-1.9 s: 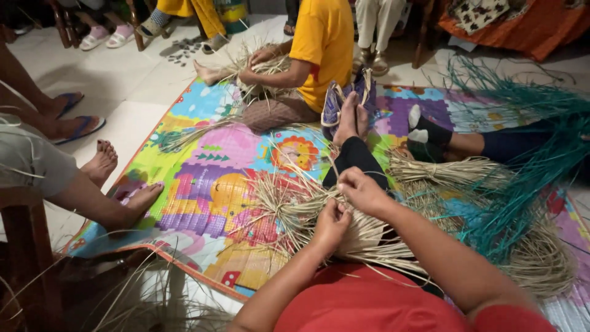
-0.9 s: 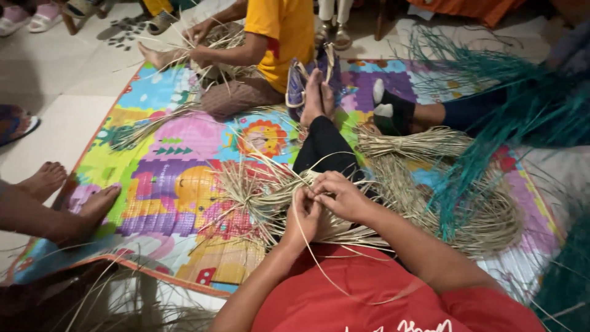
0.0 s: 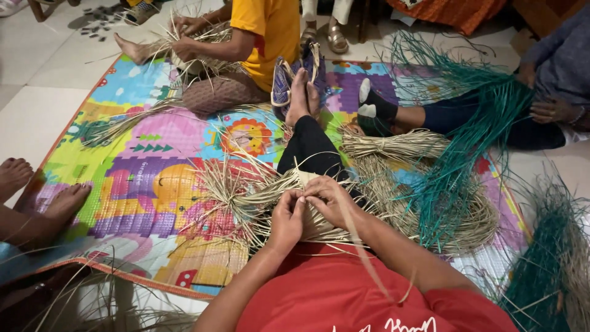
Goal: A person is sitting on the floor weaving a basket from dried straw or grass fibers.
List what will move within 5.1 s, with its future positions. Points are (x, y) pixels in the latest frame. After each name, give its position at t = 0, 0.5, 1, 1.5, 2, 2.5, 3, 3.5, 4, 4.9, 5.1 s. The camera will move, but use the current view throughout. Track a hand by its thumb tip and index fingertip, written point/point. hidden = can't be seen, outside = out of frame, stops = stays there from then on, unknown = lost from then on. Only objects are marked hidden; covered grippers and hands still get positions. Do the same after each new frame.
left hand: (303, 199)/(306, 197) (305, 200)/(305, 197) (304, 198)/(308, 198) (306, 202)/(307, 197) (307, 202)/(303, 200) (305, 201)/(302, 200) (301, 197)/(297, 198) (302, 201)/(298, 201) (300, 197)/(296, 198) (300, 205)/(280, 199) (299, 220)/(297, 214)
right hand: (306, 197)/(303, 193) (308, 200)/(306, 199) (308, 200)/(306, 200) (308, 200)/(307, 198) (310, 199)/(304, 196) (311, 188)/(319, 189) (371, 161)/(374, 168) (460, 182)/(459, 195) (347, 179)/(348, 170) (330, 184)/(323, 184) (334, 191)/(325, 186)

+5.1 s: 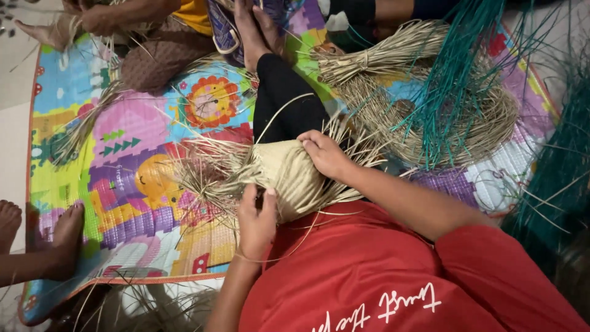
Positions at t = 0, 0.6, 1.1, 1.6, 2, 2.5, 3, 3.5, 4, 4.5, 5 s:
partly woven straw basket: (288, 173) (289, 169) (286, 170) (282, 163) (283, 161) (286, 164) (295, 176) (283, 171) (284, 164) (284, 172) (283, 173)
left hand: (272, 192)/(270, 184) (286, 201)/(279, 206) (281, 202)/(278, 199) (280, 199)/(262, 195) (282, 199)/(276, 198) (282, 203)/(283, 199) (289, 204)/(285, 198) (285, 203)/(282, 196) (288, 195)/(279, 195) (284, 207)/(285, 209) (284, 204)/(283, 204)
right hand: (304, 143)/(296, 139) (315, 148)/(305, 137) (379, 104)/(371, 92) (288, 175)/(288, 171) (285, 172)/(288, 171) (279, 204)/(287, 189) (278, 161)/(254, 141) (284, 203)/(276, 201) (274, 195)/(276, 190) (279, 204)/(283, 202) (283, 203)/(279, 205)

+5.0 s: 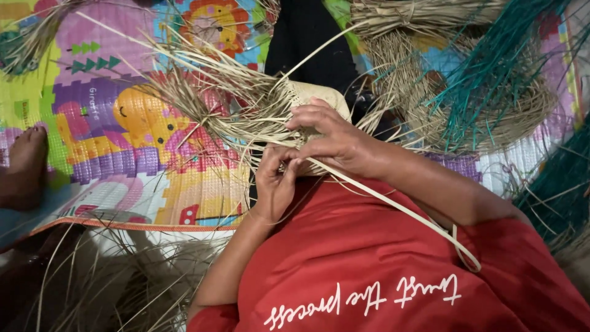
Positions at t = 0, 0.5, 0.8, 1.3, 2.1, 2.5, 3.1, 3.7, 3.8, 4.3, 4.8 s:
left hand: (301, 157)/(300, 155) (308, 157)/(301, 155) (300, 156)/(301, 158) (304, 155)/(304, 154) (304, 159)/(305, 161) (307, 159)/(305, 157) (307, 163)/(301, 156) (304, 161)/(306, 161) (303, 159)/(305, 159) (299, 144)/(297, 144) (300, 147)/(293, 147)
right hand: (304, 156)/(298, 158) (305, 155)/(301, 153) (302, 158)/(301, 156) (310, 158)/(305, 160) (309, 159)/(305, 162) (308, 163)/(309, 165) (309, 153)/(303, 155) (313, 158)/(319, 154) (310, 157)/(320, 158) (366, 95)/(380, 78) (468, 86)/(479, 82)

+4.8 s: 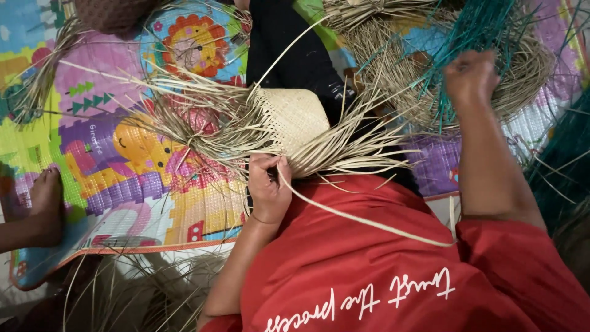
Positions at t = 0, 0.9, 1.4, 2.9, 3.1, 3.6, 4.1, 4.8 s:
left hand: (284, 159)/(276, 160) (283, 165)/(272, 162) (283, 166)/(279, 166) (289, 169)/(289, 162) (285, 169)/(282, 163) (286, 165)/(282, 159) (286, 165)/(285, 162) (295, 170)/(292, 166)
right hand: (454, 71)/(465, 65) (290, 156)/(290, 147) (291, 157)/(291, 150) (288, 174)/(281, 167) (286, 170)/(275, 170) (283, 157)/(279, 161) (318, 172)/(290, 162) (294, 171)/(305, 162)

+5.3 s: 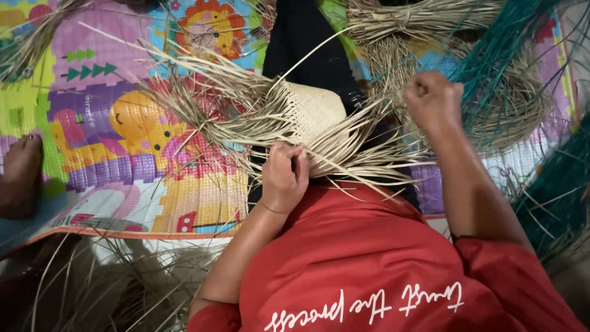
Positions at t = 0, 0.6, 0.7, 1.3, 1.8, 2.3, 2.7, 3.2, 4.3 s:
left hand: (303, 150)/(301, 147) (303, 142)/(299, 144) (302, 143)/(300, 144) (288, 149)/(288, 140) (292, 137)/(288, 134) (296, 142)/(296, 137) (293, 144)/(295, 137) (290, 146)/(289, 144) (114, 248)/(115, 252)
right hand: (410, 87)/(413, 86) (331, 126)/(332, 102) (307, 144)/(303, 139) (303, 132)/(300, 120) (302, 125)/(299, 124) (301, 125)/(301, 124) (302, 139)/(296, 132) (315, 129)/(308, 130) (299, 133)/(299, 129)

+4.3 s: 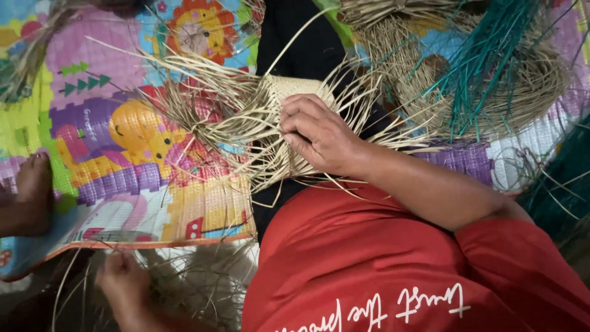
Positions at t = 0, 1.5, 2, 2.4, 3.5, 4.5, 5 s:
left hand: (125, 257)/(127, 260) (288, 147)/(287, 145) (295, 151)/(284, 152) (295, 149)/(286, 148) (286, 148)/(284, 149) (285, 148)/(288, 149) (288, 151)/(289, 151)
right hand: (286, 138)/(286, 133) (297, 147)/(287, 150) (285, 148)/(288, 143) (283, 136)/(282, 133) (293, 141)/(296, 138) (291, 151)/(288, 146) (289, 156)/(289, 154)

